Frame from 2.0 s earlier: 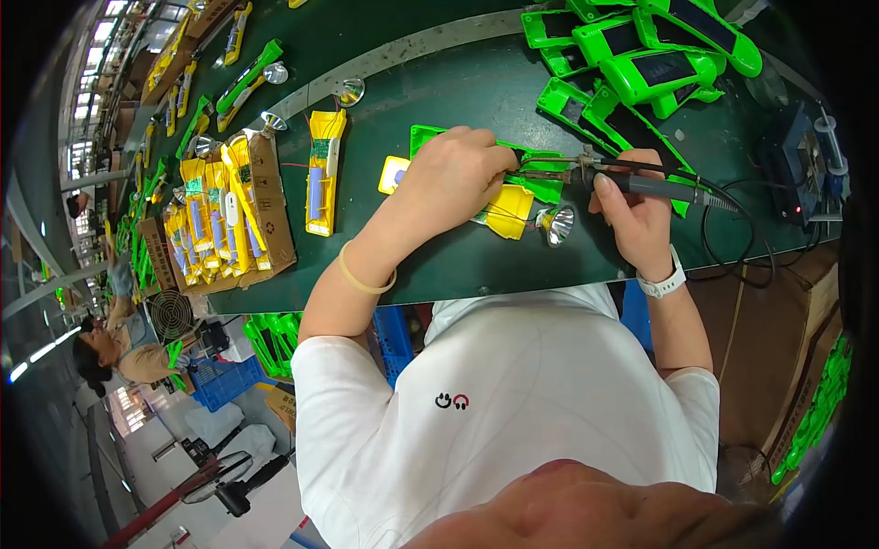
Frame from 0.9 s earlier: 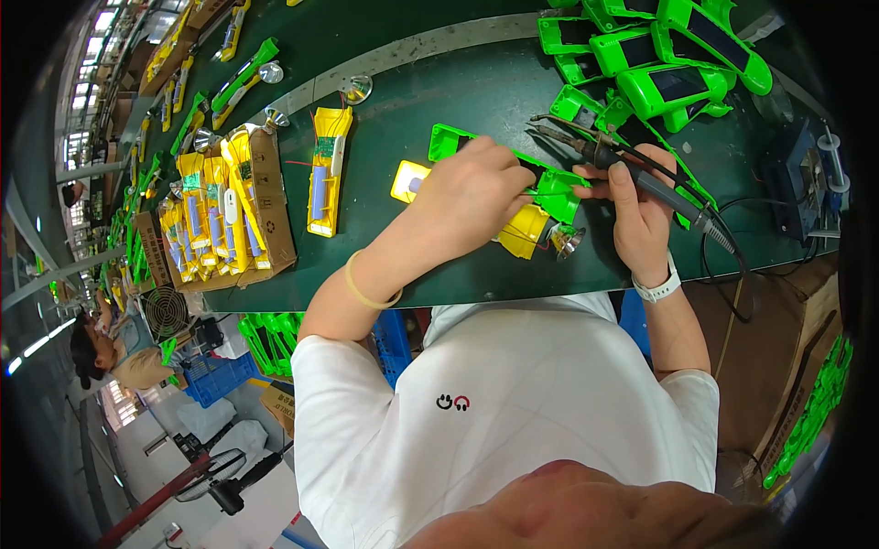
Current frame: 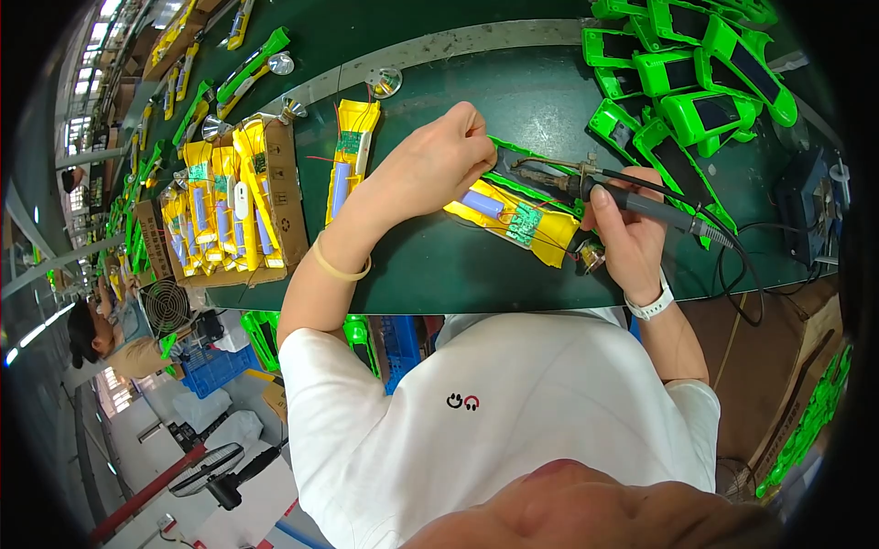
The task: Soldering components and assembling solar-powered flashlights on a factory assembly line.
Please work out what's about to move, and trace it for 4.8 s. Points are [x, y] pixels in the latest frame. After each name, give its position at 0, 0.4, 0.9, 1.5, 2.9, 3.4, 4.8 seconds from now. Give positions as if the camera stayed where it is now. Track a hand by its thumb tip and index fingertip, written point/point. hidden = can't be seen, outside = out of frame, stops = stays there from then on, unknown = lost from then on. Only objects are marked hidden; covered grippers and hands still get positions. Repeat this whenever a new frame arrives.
soldering iron with solder feeder: [625, 199] [616, 192] [767, 286] [749, 313] [617, 160] [646, 193] [653, 222]
yellow flashlight half with battery and reflector: [505, 217] [505, 217] [505, 217] [514, 225] [345, 24] stops
green solar panel shell: [529, 176] [526, 178] [543, 184] [552, 185] outside stops
yellow flashlight half with battery and reflector: hidden hidden hidden hidden outside [433, 91] [529, 177]
green solar panel shell: [681, 172] [681, 172] [681, 172] [715, 209] [516, 99] [496, 189] [526, 128]
green solar panel shell: [618, 133] [618, 133] [618, 133] [618, 133] [464, 85] [524, 80] [524, 80]
left hand: [482, 168]/[484, 164] [479, 170]/[481, 167] [468, 173]/[471, 166] [482, 169]/[483, 158] outside [343, 155]/[367, 79] [519, 188]/[521, 180]
right hand: [593, 198]/[613, 179] [580, 191]/[600, 172] [773, 328]/[774, 283] [740, 366]/[758, 313] [632, 194]/[627, 152] [620, 178]/[619, 151] [630, 213]/[651, 203]

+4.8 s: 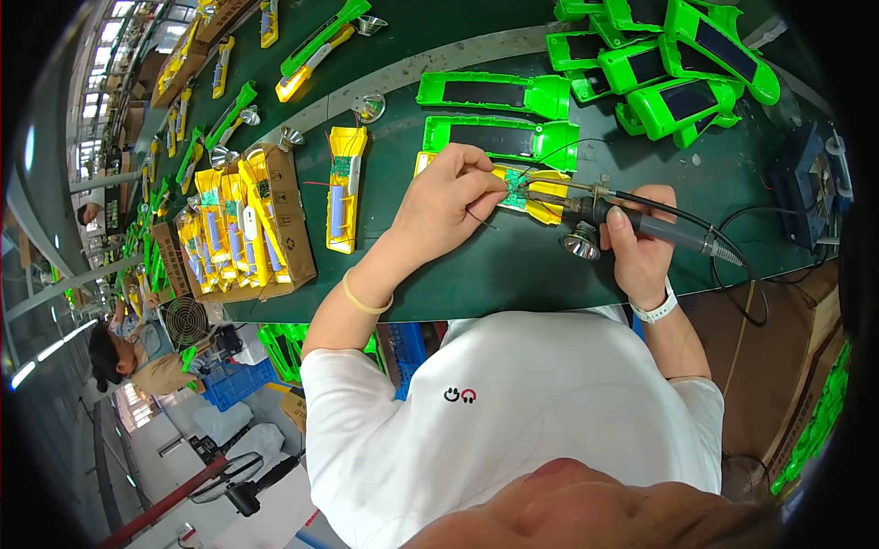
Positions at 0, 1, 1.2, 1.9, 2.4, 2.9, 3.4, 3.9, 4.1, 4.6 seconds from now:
soldering iron with solder feeder: [632, 220] [638, 213] [637, 214] [644, 215] [638, 215] [631, 218] [657, 216] [694, 211] [692, 209] [658, 214]
green solar panel shell: [499, 140] [499, 140] [499, 140] [499, 140] [499, 140] [499, 140] [499, 140] [499, 140] [499, 140] [525, 161]
left hand: [497, 198]/[498, 190] [491, 197]/[502, 190] [492, 197]/[502, 190] [447, 199]/[443, 181] [485, 202]/[501, 194] [482, 205]/[496, 199] [484, 205]/[496, 198] [546, 175]/[549, 136] [527, 171]/[531, 164] [513, 180]/[517, 174]
right hand: [607, 213]/[629, 200] [616, 207]/[633, 190] [618, 206]/[635, 192] [629, 212]/[646, 196] [622, 211]/[641, 197] [605, 214]/[626, 197] [648, 208]/[659, 195] [708, 219]/[706, 197] [707, 215]/[704, 197] [635, 205]/[655, 194]

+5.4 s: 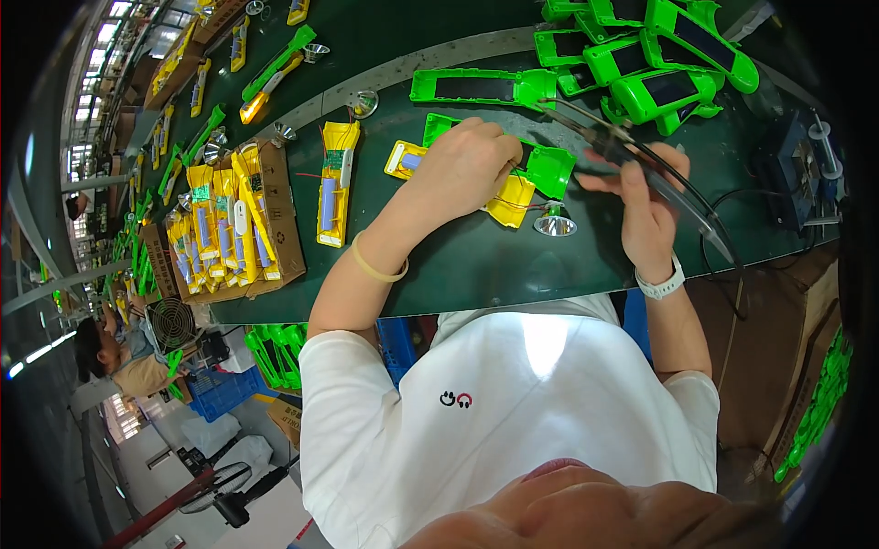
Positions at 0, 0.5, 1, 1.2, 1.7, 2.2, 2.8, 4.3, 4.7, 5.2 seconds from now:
soldering iron with solder feeder: [646, 167] [646, 186] [644, 203] [613, 193] [587, 186] [595, 191] [621, 147] [630, 183] [626, 188] [625, 178]
yellow flashlight half with battery and reflector: [492, 192] [505, 228] [326, 34] stops
green solar panel shell: [522, 156] [536, 183] [519, 178] [511, 179] [499, 171] [500, 174] [516, 179] [333, 8] stops
green solar panel shell: [483, 88] [483, 88] [483, 88] [483, 88] [483, 88] [483, 88] [516, 120] [529, 138] [518, 143] [509, 160]
yellow flashlight half with battery and reflector: hidden hidden hidden hidden hidden hidden hidden outside outside [515, 204]
left hand: [505, 166]/[507, 160] [520, 200]/[526, 191] [467, 182]/[467, 174] [460, 167]/[463, 160] [460, 171]/[462, 163] [457, 173]/[462, 163] [459, 171]/[464, 164] [330, 5]/[313, 2] [316, 3]/outside [472, 221]/[492, 179]
right hand: [627, 165]/[641, 146] [628, 183]/[638, 164] [629, 202]/[649, 182] [583, 193]/[607, 174] [549, 188]/[571, 169] [563, 185]/[583, 171] [617, 155]/[619, 132] [636, 202]/[633, 179] [628, 205]/[622, 184] [612, 179]/[608, 161]

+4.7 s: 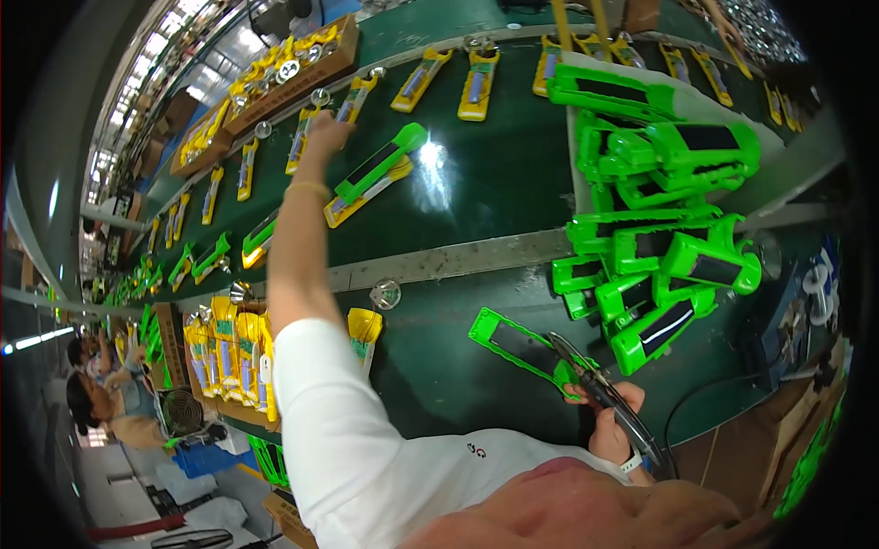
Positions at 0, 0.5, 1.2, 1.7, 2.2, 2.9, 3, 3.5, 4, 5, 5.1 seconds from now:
soldering iron with solder feeder: [610, 398] [611, 387] [621, 385] [621, 394] [622, 403] [638, 422] [636, 421] [629, 418] [639, 417] stops
yellow flashlight half with battery and reflector: [354, 100] [514, 410] [523, 394] [522, 389] [522, 395] [530, 397] [529, 397] [532, 398] [532, 401] [529, 394] [530, 394]
left hand: [355, 130]/[336, 116] [475, 412]/[498, 385] [493, 397]/[499, 365] [495, 396]/[502, 365] [496, 408]/[505, 368] [519, 404]/[521, 400] [517, 402]/[519, 398] [521, 401]/[520, 398] [522, 411]/[521, 398] [509, 414]/[528, 404] [508, 413]/[529, 405]
right hand: [606, 418]/[608, 389] [599, 391]/[601, 370] [608, 385]/[614, 362] [609, 395]/[615, 367] [619, 415]/[626, 386] [623, 419]/[639, 406] [617, 418]/[634, 406] [611, 414]/[626, 403] [628, 415]/[641, 401] [614, 417]/[634, 407] [611, 417]/[630, 408]

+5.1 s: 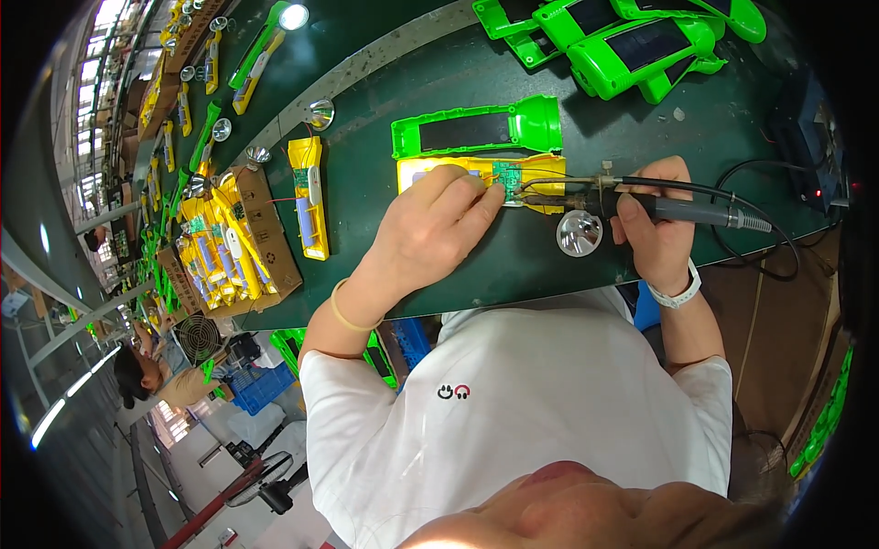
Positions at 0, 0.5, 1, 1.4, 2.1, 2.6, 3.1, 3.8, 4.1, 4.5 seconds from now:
soldering iron with solder feeder: [654, 207] [668, 205] [699, 204] [701, 202] [670, 197] [683, 184] [643, 170] [643, 165] [657, 176] [674, 208]
green solar panel shell: [475, 130] [475, 130] [475, 130] [475, 130] [492, 150] [525, 151] [512, 150] [504, 157] [494, 148] [507, 153]
yellow flashlight half with battery and reflector: [494, 180] [497, 181] [475, 200] stops
left hand: [475, 212]/[496, 193] [476, 207]/[494, 190] [543, 173]/[545, 163] [517, 165]/[520, 157] [500, 174]/[501, 165] [529, 166]/[516, 159] [517, 159]/[497, 152] [513, 186]/[492, 173] [502, 180]/[507, 172] [501, 178]/[503, 167]
right hand: [617, 200]/[641, 186] [640, 194]/[658, 183] [716, 209]/[714, 184] [722, 202]/[716, 181] [657, 187]/[671, 176] [693, 181]/[690, 161] [629, 170]/[645, 146] [626, 164]/[640, 138] [641, 184]/[664, 154] [650, 201]/[677, 185]

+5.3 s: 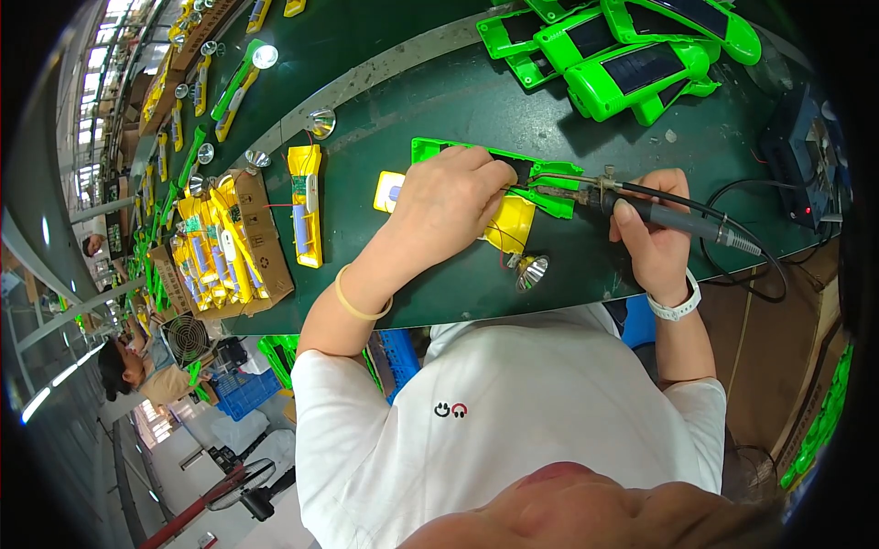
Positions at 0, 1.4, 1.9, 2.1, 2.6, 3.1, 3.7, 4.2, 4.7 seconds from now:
soldering iron with solder feeder: [648, 211] [639, 185] [639, 191] [640, 192] [582, 197] [580, 195] [677, 232] [687, 229] [665, 214]
green solar panel shell: [511, 170] [509, 177] [492, 188] [489, 185] [476, 181] [483, 182] [502, 182] [494, 179] [362, 38]
yellow flashlight half with battery and reflector: [490, 215] [490, 215] [490, 215] [490, 215] [490, 215] [490, 215] [490, 215] [490, 215] [357, 74]
left hand: [495, 190]/[506, 181] [507, 192]/[507, 183] [456, 238]/[447, 207] [427, 208]/[425, 189] [439, 176]/[440, 172] [437, 176]/[440, 172] [436, 175]/[439, 170] [440, 164]/[450, 145] [344, 93]/[318, 66]
right hand: [617, 207]/[640, 194] [607, 178]/[624, 151] [613, 184]/[628, 162] [620, 193]/[644, 168] [547, 197]/[572, 174] [547, 196]/[570, 175] [676, 220]/[683, 203] [692, 227]/[697, 206] [666, 225]/[687, 198]

